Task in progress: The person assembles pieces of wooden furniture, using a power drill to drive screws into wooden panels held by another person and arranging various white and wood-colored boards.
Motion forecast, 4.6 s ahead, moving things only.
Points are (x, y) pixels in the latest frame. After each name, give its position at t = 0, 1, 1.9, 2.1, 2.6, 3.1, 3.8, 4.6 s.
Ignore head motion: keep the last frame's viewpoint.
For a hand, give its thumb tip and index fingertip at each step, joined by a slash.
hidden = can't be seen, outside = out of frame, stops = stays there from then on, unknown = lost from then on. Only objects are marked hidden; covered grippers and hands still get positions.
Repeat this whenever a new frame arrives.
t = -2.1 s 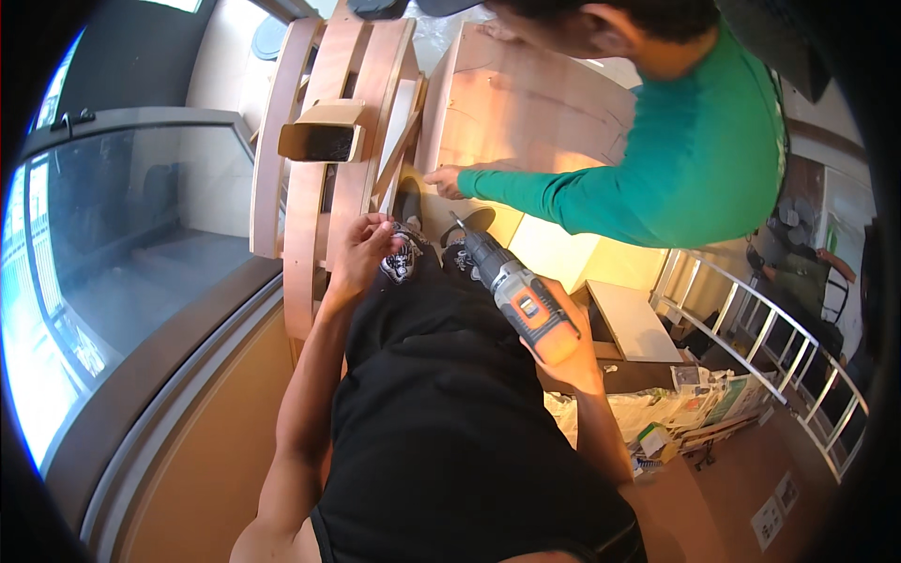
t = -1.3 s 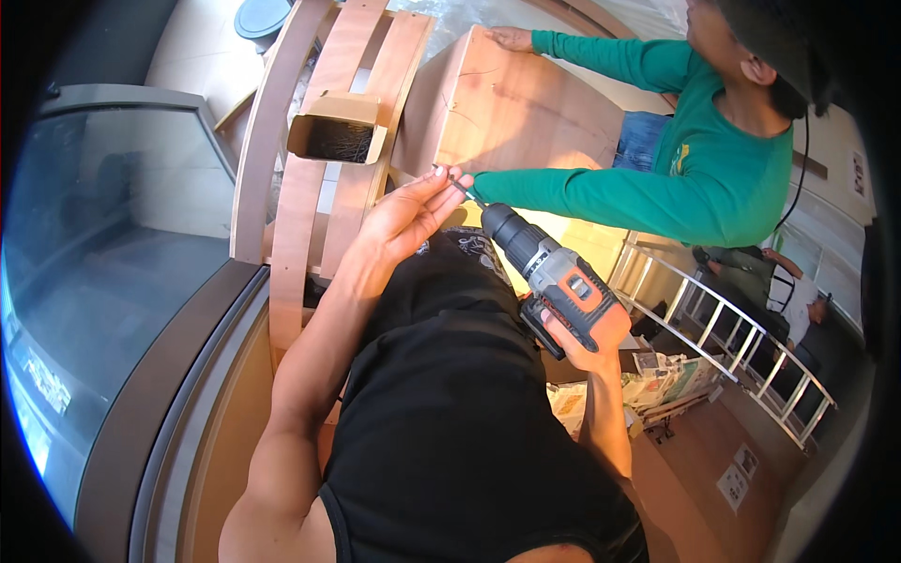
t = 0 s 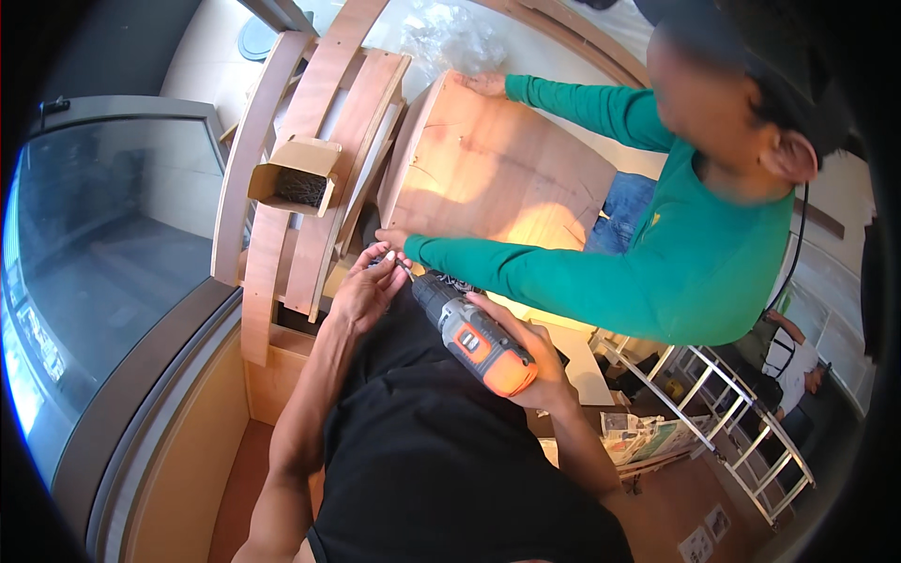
orange and gray cordless drill: (473, 335) (435, 319) (438, 298) (437, 294) (427, 281) (428, 274) (441, 267) (477, 252)
black screw: (396, 258) hidden (414, 238) (412, 236) (412, 233) (382, 221) (385, 226) (402, 228)
left hand: (390, 254)/(388, 241) (413, 251)/(410, 246) (411, 239)/(399, 243) (411, 239)/(399, 242) (410, 235)/(400, 239) (392, 237)/(403, 242) (405, 240)/(416, 240) (411, 236)/(423, 228)
right hand: (479, 364)/(479, 292) (437, 348)/(444, 285) (440, 312)/(445, 262) (439, 309)/(443, 259) (430, 297)/(433, 246) (430, 293)/(430, 242) (445, 290)/(437, 237) (481, 282)/(472, 263)

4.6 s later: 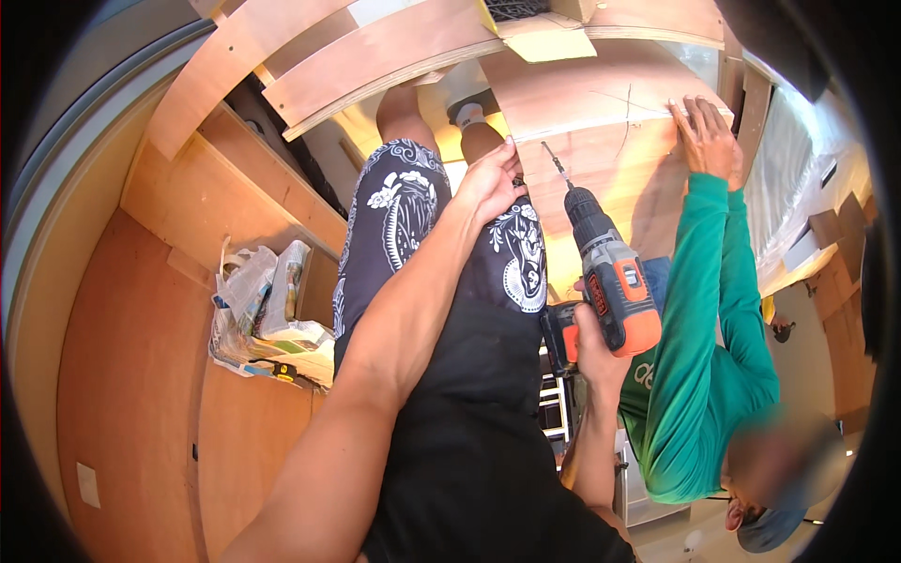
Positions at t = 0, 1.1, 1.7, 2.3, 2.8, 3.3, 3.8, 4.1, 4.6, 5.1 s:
orange and gray cordless drill: (610, 281) (594, 278) (590, 274) (586, 270) (585, 267) (579, 265) (575, 260) (575, 255) (560, 258) (555, 256)
left hand: (511, 136)/(528, 139) (519, 145)/(516, 141) (517, 146)/(513, 141) (516, 146)/(514, 142) (516, 147)/(513, 143) (516, 147)/(512, 145) stops
right hand: (585, 309)/(594, 282) (567, 303)/(581, 283) (565, 305)/(606, 244) (564, 292)/(611, 234) (563, 291)/(611, 232) (571, 293)/(603, 227) (571, 287)/(602, 223) (570, 280)/(603, 218) (552, 282)/(595, 220) (549, 280)/(594, 218)

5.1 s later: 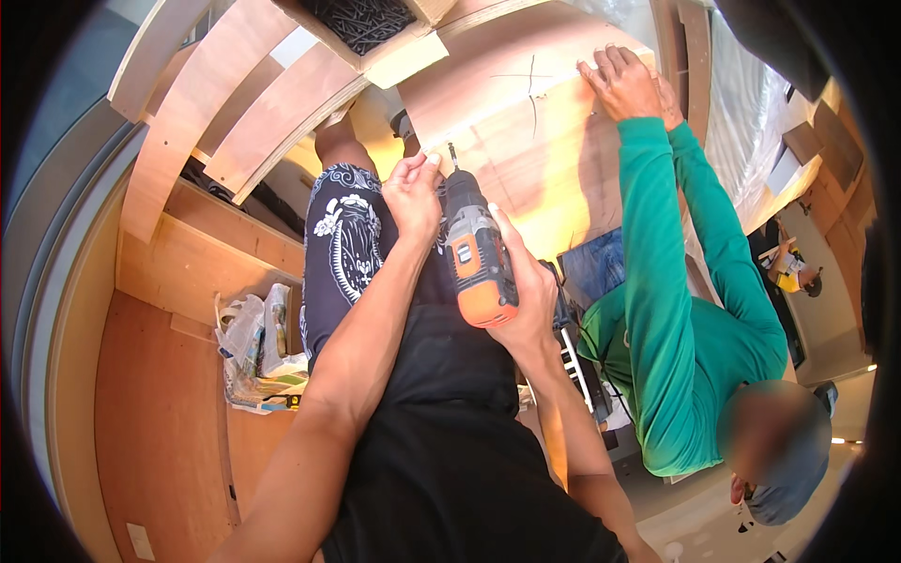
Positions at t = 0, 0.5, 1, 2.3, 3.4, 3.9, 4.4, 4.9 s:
orange and gray cordless drill: (476, 252) (476, 246) (475, 241) (524, 289) (483, 357) (497, 356) (515, 327) (537, 305)
left hand: (433, 157)/(431, 156) (434, 158)/(430, 158) (433, 157)/(429, 155) (445, 142)/(433, 133) outside (554, 61)/(536, 56) (594, 67)/(594, 25) (580, 68)/(581, 44)
right hand: (479, 275)/(504, 206) (474, 269)/(502, 199) (478, 264)/(502, 197) (511, 308)/(551, 262) (456, 372)/(484, 362) (478, 371)/(520, 349) (499, 343)/(535, 312) (520, 317)/(557, 285)

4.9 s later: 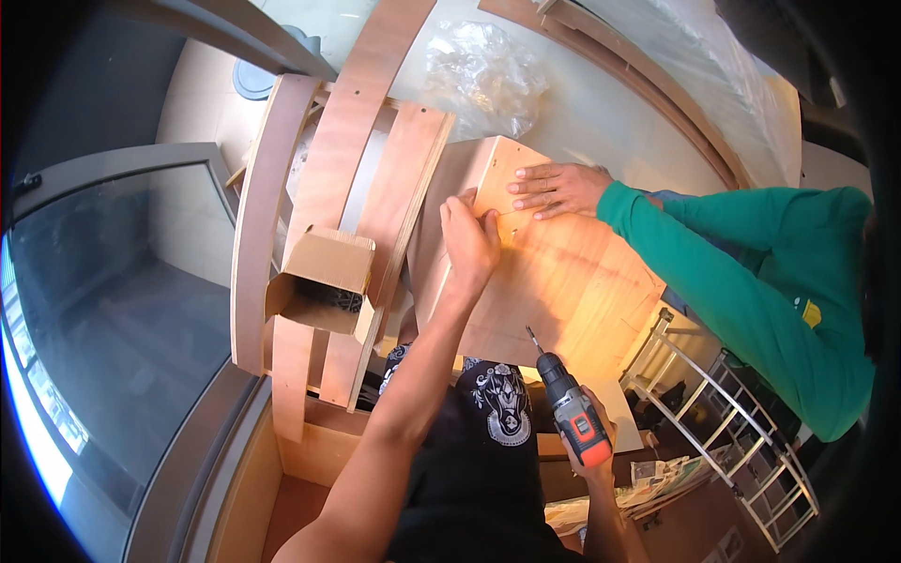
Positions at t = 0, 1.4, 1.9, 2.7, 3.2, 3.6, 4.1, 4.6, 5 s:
orange and gray cordless drill: (576, 415) (588, 413) (623, 392) (634, 363) (612, 325) (611, 294) (627, 308) (633, 294) (633, 291)
left hand: (491, 209)/(473, 195) (504, 118)/(497, 127) (467, 171)/(441, 173) (486, 174)/(458, 167) (481, 174)/(453, 159) (458, 181)/(450, 188) (479, 193)/(495, 192) stops
right hand: (566, 431)/(586, 390) (578, 403)/(597, 368) (603, 406)/(620, 360) (611, 387)/(632, 341) (592, 337)/(610, 290) (595, 319)/(608, 270) (610, 336)/(608, 307) (613, 332)/(606, 306) (614, 329)/(603, 304)

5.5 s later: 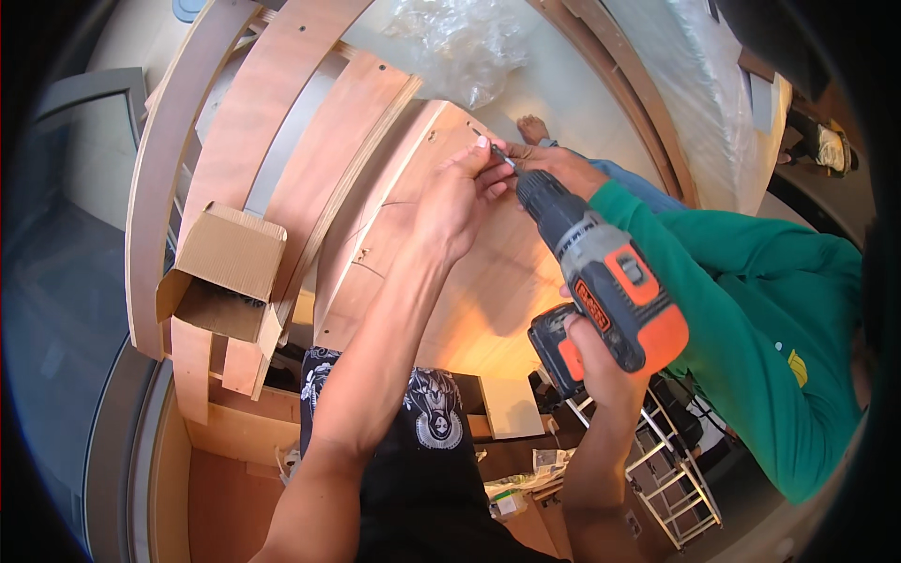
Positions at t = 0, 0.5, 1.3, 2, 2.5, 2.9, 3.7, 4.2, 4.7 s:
orange and gray cordless drill: (608, 279) (607, 244) (614, 178) (605, 176) (598, 175) (600, 172) (589, 166) (591, 167) (580, 168)
black screw: (476, 134) (473, 128) (481, 115) (485, 120) (482, 124) (471, 124) (467, 120) (469, 117) hidden
left hand: (480, 140)/(503, 148) (478, 134)/(496, 147) (472, 92)/(472, 112) (472, 87)/(469, 113) (468, 88)/(472, 111) (470, 86)/(473, 112) (475, 85)/(471, 109) stops
right hand: (571, 323)/(576, 301) (569, 288)/(582, 263) (595, 233)/(604, 187) (578, 231)/(603, 205) (576, 229)/(593, 211) (591, 223)/(582, 179) (588, 217)/(571, 173) (587, 215)/(570, 180) (579, 209)/(560, 169)

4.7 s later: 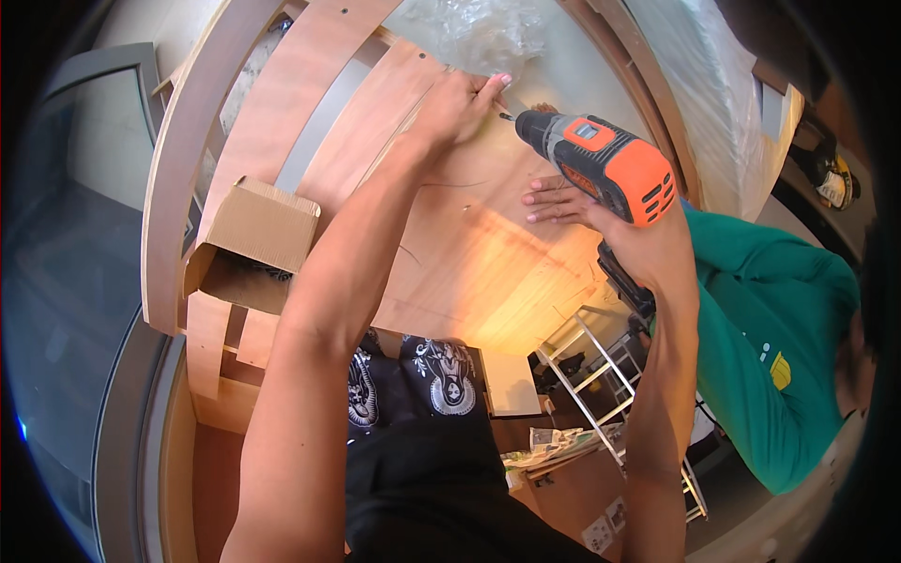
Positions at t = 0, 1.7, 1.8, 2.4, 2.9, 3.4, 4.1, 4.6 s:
orange and gray cordless drill: (602, 167) (601, 358) (573, 366) (548, 363) (532, 356) (520, 362) (506, 356) (534, 361)
left hand: (509, 78)/(498, 103) (571, 247)/(581, 244) (600, 326)/(570, 315) (587, 359)/(557, 349) (561, 340)/(532, 340) (491, 311)/(475, 310) (486, 303)/(471, 301) (269, 242)/(261, 243)
right hand: (599, 203)/(585, 167) (558, 355)/(573, 315) (528, 366)/(550, 317) (544, 390)/(523, 377) (533, 389)/(512, 384) (495, 393)/(488, 350) (491, 389)/(479, 368) (508, 388)/(509, 365)

